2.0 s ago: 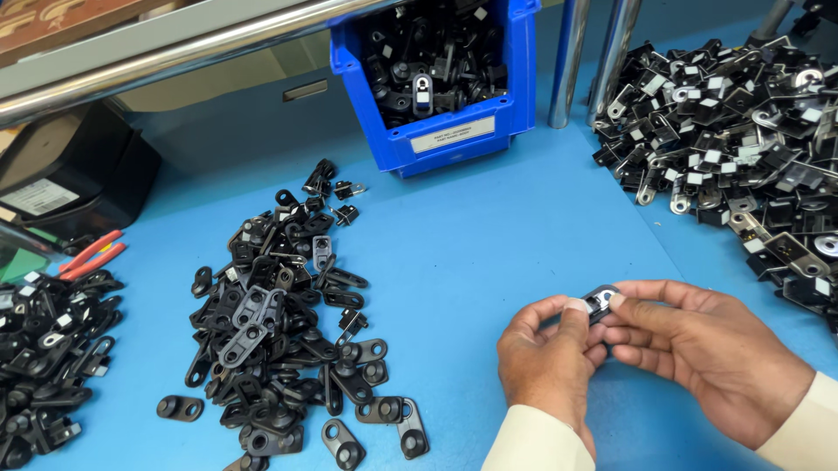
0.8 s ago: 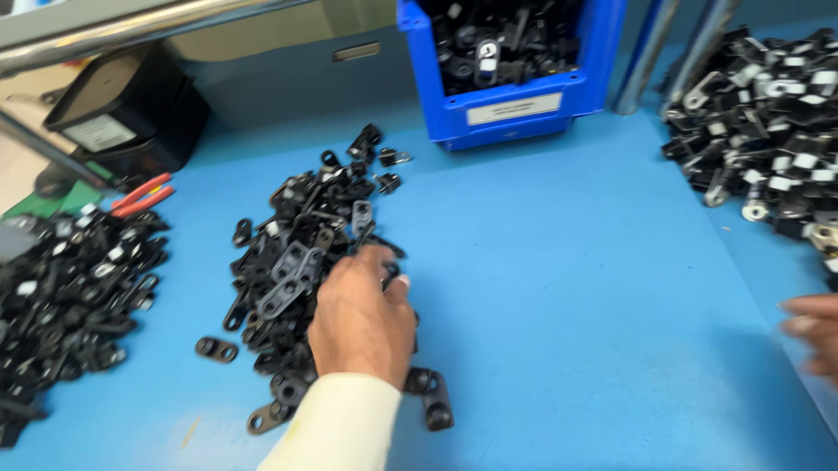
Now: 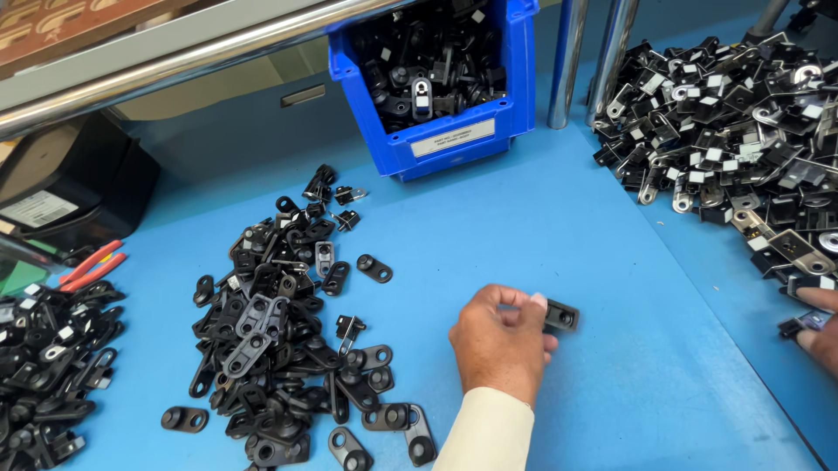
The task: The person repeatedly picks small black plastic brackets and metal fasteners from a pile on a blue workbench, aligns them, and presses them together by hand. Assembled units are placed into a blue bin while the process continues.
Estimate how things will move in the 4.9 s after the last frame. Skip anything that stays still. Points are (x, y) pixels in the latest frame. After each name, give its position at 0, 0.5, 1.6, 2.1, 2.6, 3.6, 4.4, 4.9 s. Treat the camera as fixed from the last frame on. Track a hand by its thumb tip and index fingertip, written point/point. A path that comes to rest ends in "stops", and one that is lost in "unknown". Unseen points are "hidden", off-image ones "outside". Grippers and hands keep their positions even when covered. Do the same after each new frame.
black oval plastic bracket: (559, 315) (551, 317) (600, 344) (607, 336) (600, 335) (588, 317) (604, 325) (599, 337)
metal fastener with black and white block: (801, 324) (797, 336) (622, 317) (617, 328) (608, 335) (599, 317) (603, 325) (599, 337)
left hand: (538, 299)/(533, 310) (545, 320)/(532, 299) (573, 315)/(568, 331) (583, 331)/(585, 342) (596, 348)/(585, 342) (592, 342)/(577, 318) (610, 339)/(593, 295) (601, 350)/(573, 307)
right hand: (783, 330)/(778, 318) (767, 338)/(782, 310) (639, 329)/(633, 304) (631, 344)/(631, 321) (617, 349)/(614, 320) (620, 307)/(611, 306) (614, 310)/(614, 335) (611, 318)/(611, 342)

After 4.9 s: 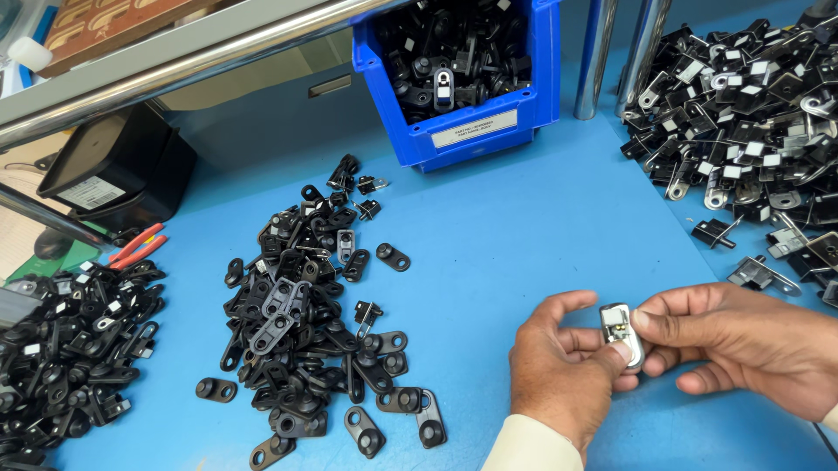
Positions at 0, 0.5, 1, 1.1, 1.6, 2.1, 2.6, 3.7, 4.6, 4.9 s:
black oval plastic bracket: (619, 335) (622, 342) (612, 355) (615, 354) (614, 336) (601, 314) (602, 321) (606, 313) (586, 302) (614, 310)
metal fastener with black and white block: (621, 335) (622, 342) (613, 355) (618, 354) (614, 334) (601, 314) (612, 327) (609, 314) (581, 304) (612, 308)
left hand: (620, 349)/(594, 303) (624, 351)/(602, 320) (606, 369)/(589, 339) (611, 372)/(592, 339) (619, 350)/(601, 314) (610, 324)/(585, 301) (619, 304)/(587, 294) (613, 304)/(591, 302) (597, 300)/(572, 293) (630, 335)/(579, 297)
right hand: (635, 316)/(634, 341) (642, 323)/(641, 340) (639, 329)/(638, 345) (650, 339)/(644, 350) (660, 356)/(653, 356) (639, 349)/(630, 333) (648, 332)/(642, 338) (641, 312)/(638, 296) (655, 320)/(645, 305) (651, 305)/(636, 305)

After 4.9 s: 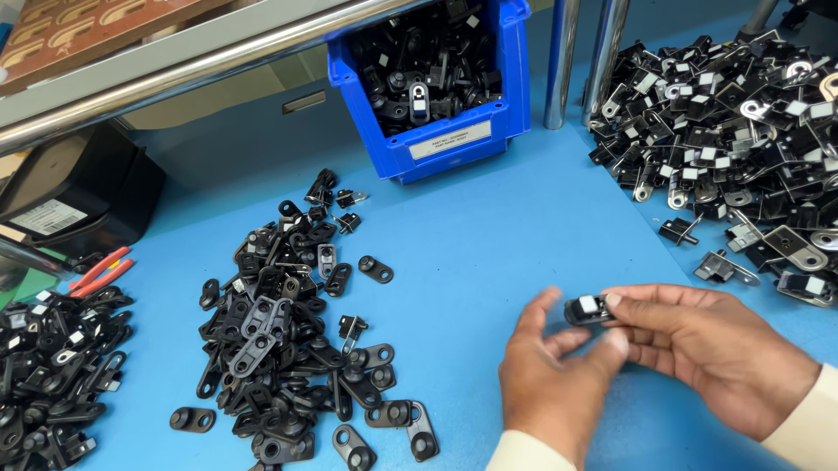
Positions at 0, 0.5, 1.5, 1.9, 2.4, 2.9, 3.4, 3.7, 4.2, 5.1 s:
metal fastener with black and white block: (352, 327) (352, 327) (377, 310) (539, 303) (623, 329) (616, 330) (608, 304) (591, 311) stops
black oval plastic bracket: (376, 268) (376, 268) (376, 268) (376, 268) (386, 264) (488, 281) (555, 322) (576, 330) (569, 315) (566, 320)
left hand: (610, 332)/(558, 299) (582, 333)/(569, 303) (383, 320)/(366, 289) (530, 319)/(515, 304) (391, 258)/(373, 255) (506, 282)/(489, 281) (538, 307)/(531, 302) (554, 318)/(556, 326) (566, 326)/(554, 334) (579, 334)/(569, 328)
right hand: (626, 303)/(612, 304) (630, 308)/(615, 316) (523, 317)/(518, 311) (557, 298)/(543, 294) (620, 347)/(622, 313) (619, 352)/(620, 327) (623, 327)/(625, 298) (601, 323)/(598, 299) (595, 328)/(591, 298) (597, 317)/(591, 315)

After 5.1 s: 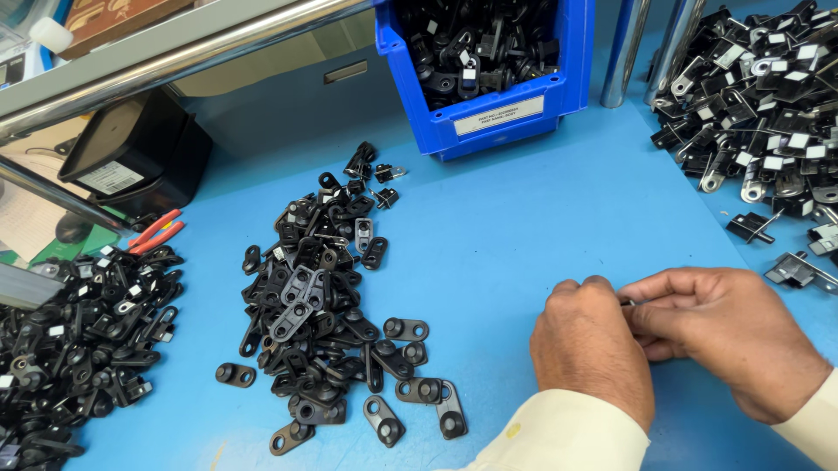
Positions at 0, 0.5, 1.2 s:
metal fastener with black and white block: (627, 304) (617, 316) (607, 314)
left hand: (618, 329)/(607, 322) (604, 329)/(578, 296) (617, 326)/(589, 299)

